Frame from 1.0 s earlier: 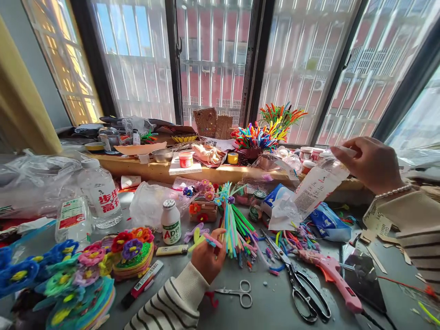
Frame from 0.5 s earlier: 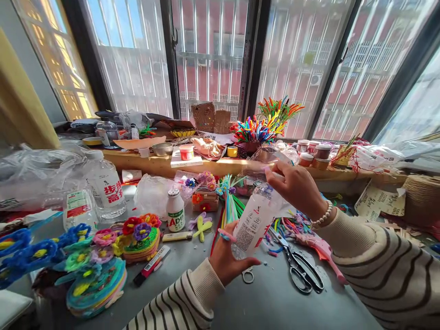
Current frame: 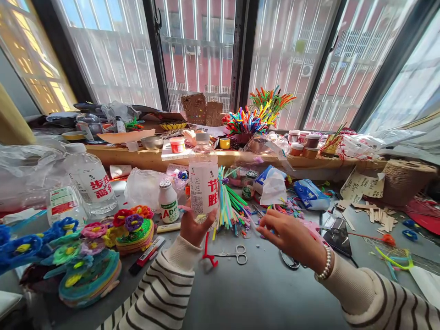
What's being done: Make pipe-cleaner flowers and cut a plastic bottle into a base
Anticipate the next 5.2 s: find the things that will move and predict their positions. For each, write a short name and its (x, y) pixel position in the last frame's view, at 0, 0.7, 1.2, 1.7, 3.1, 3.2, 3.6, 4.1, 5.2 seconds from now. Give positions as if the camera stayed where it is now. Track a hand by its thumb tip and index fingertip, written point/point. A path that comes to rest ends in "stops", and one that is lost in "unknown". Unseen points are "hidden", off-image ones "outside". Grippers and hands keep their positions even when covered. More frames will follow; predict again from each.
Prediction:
clear plastic bottle with red-lettered white label: (203, 188) (216, 189) (262, 198) (303, 201) (283, 206) (281, 206) (281, 206) (277, 206) (234, 215)
small silver scissors: (234, 255) (234, 255) (234, 255) (234, 255) (231, 253) (226, 255) (216, 236) (223, 234) (223, 234)
tied bundle of pastel and red pipe cleaners: (224, 202) (224, 202) (224, 202) (237, 200) (245, 204) stops
left hand: (215, 211)/(206, 197) (221, 223)/(216, 202) (213, 211)/(209, 202) (232, 237)/(238, 223) (208, 256)/(210, 263) (199, 259)/(202, 266) (194, 237)/(196, 244) (249, 252)/(248, 229) (237, 237)/(234, 213)
right hand: (258, 229)/(262, 232) (233, 241)/(233, 231) (241, 236)/(249, 218) (273, 232)/(280, 216) (264, 241)/(267, 223) (263, 242)/(267, 223) (262, 242)/(266, 224) (261, 242)/(265, 222) (246, 266)/(241, 240)

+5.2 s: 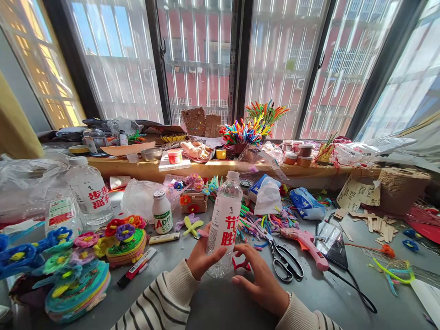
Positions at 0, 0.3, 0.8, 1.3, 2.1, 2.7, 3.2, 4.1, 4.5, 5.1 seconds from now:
clear plastic bottle with red-lettered white label: (224, 225) (207, 212) (199, 210) (200, 209) (205, 210) (215, 211) (221, 212) (226, 212) (226, 215) (220, 207)
pink hot glue gun: (305, 242) (305, 242) (302, 240) (304, 239) (299, 237) (296, 236) (302, 241) stops
left hand: (225, 247)/(225, 222) (209, 227)/(206, 215) (205, 223)/(198, 213) (205, 222)/(197, 213) (209, 225)/(203, 213) (219, 231)/(213, 210) (217, 227)/(220, 215) (219, 228)/(225, 219) (225, 237)/(227, 223) (219, 230)/(222, 215)
right hand: (235, 279)/(232, 250) (272, 243)/(269, 238) (310, 249)/(312, 241) (313, 249)/(310, 242) (309, 249)/(307, 241) (297, 241)/(298, 229) (231, 236)/(229, 223) (234, 238)/(233, 224) (235, 237)/(232, 225) (233, 236)/(230, 221)

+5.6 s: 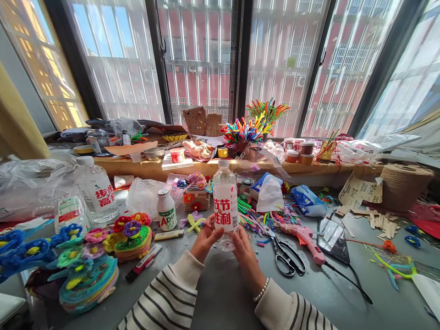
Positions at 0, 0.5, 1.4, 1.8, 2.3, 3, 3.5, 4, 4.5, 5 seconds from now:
clear plastic bottle with red-lettered white label: (225, 205) (215, 200) (221, 207) (217, 213) (209, 220) (210, 218) (210, 217) (220, 220) (223, 224) (237, 221)
left hand: (223, 228)/(224, 210) (212, 220)/(211, 206) (202, 216)/(217, 205) unknown
right hand: (236, 233)/(232, 220) (230, 238)/(232, 221) (225, 246)/(226, 223) (220, 253)/(220, 228) (217, 256)/(215, 233) (217, 255)/(218, 232) (218, 252)/(221, 227) (219, 262)/(225, 233) (219, 263)/(225, 235) (230, 248)/(230, 237)

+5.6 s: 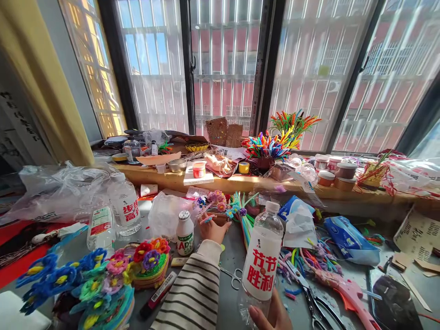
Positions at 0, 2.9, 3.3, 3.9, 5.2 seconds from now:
clear plastic bottle with red-lettered white label: (262, 264) hidden (208, 307) (224, 297) (237, 288)
left hand: (228, 221)/(209, 212) (229, 217)/(214, 202) (228, 221)/(211, 208) (228, 230)/(225, 232) (167, 217)/(167, 221)

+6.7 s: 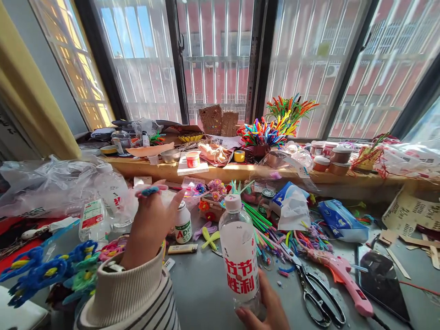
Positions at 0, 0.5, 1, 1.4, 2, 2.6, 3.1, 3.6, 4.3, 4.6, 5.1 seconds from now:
clear plastic bottle with red-lettered white label: (239, 258) (248, 246) (234, 245) (236, 249) (238, 250) (237, 248) (238, 249) (239, 248) (237, 249) (230, 238) (230, 237)
translucent white plastic bag: (141, 194) (149, 206) stops
blue tissue pack with white tissue sticking out: (291, 207) (291, 207) (293, 203) (291, 197) (295, 196) (330, 191) (296, 221) stops
blue plastic wipes packet: (342, 221) (342, 221) (342, 221) (342, 221) (342, 221) (342, 221) (342, 221) (363, 206) (378, 191) (339, 215) (346, 215)
left hand: (181, 195)/(165, 188) (252, 238)/(255, 232) (224, 224)/(240, 225) (228, 228)/(244, 230) (230, 230)/(247, 232) (229, 228)/(247, 231) (229, 228)/(247, 229) (230, 229)/(248, 229) (229, 228)/(246, 232) (228, 224)/(234, 226) (228, 224)/(229, 222)
right hand: (241, 313)/(246, 268) (253, 291)/(248, 263) (287, 221)/(288, 212) (283, 211)/(284, 199) (296, 202)/(292, 199) (337, 181)/(336, 180) (329, 214)/(324, 209) (373, 207)/(374, 210) (390, 200)/(382, 199) (335, 204)/(333, 200) (271, 194)/(270, 190)

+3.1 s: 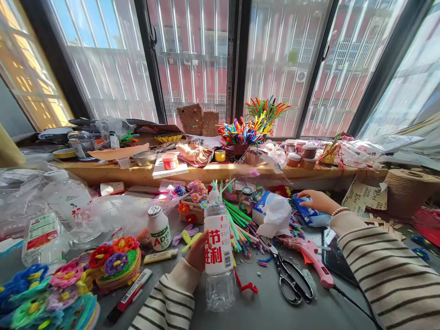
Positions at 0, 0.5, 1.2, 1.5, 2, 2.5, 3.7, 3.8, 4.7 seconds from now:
clear plastic bottle with red-lettered white label: (218, 249) (218, 248) (217, 249) (210, 240) (210, 238) (211, 241) (214, 241) (215, 240) (209, 244)
blue plastic wipes packet: (311, 211) (326, 196) (336, 182) (308, 205) (314, 205) stops
clear zip bag with colourful craft bits: (264, 171) (264, 171) (264, 171) (264, 171) (264, 171) hidden (260, 160) (260, 159) (259, 177)
left hand: (209, 230)/(227, 229) (209, 231)/(228, 228) (208, 230)/(225, 231) (207, 225)/(214, 226) (207, 225)/(209, 223) (209, 225)/(211, 224) (214, 226)/(214, 224) (214, 226)/(214, 225) (218, 244)/(213, 232)
right hand: (300, 206)/(296, 202) (333, 196)/(334, 198) (344, 189)/(339, 189) (304, 196)/(303, 192) (251, 192)/(250, 188) unknown

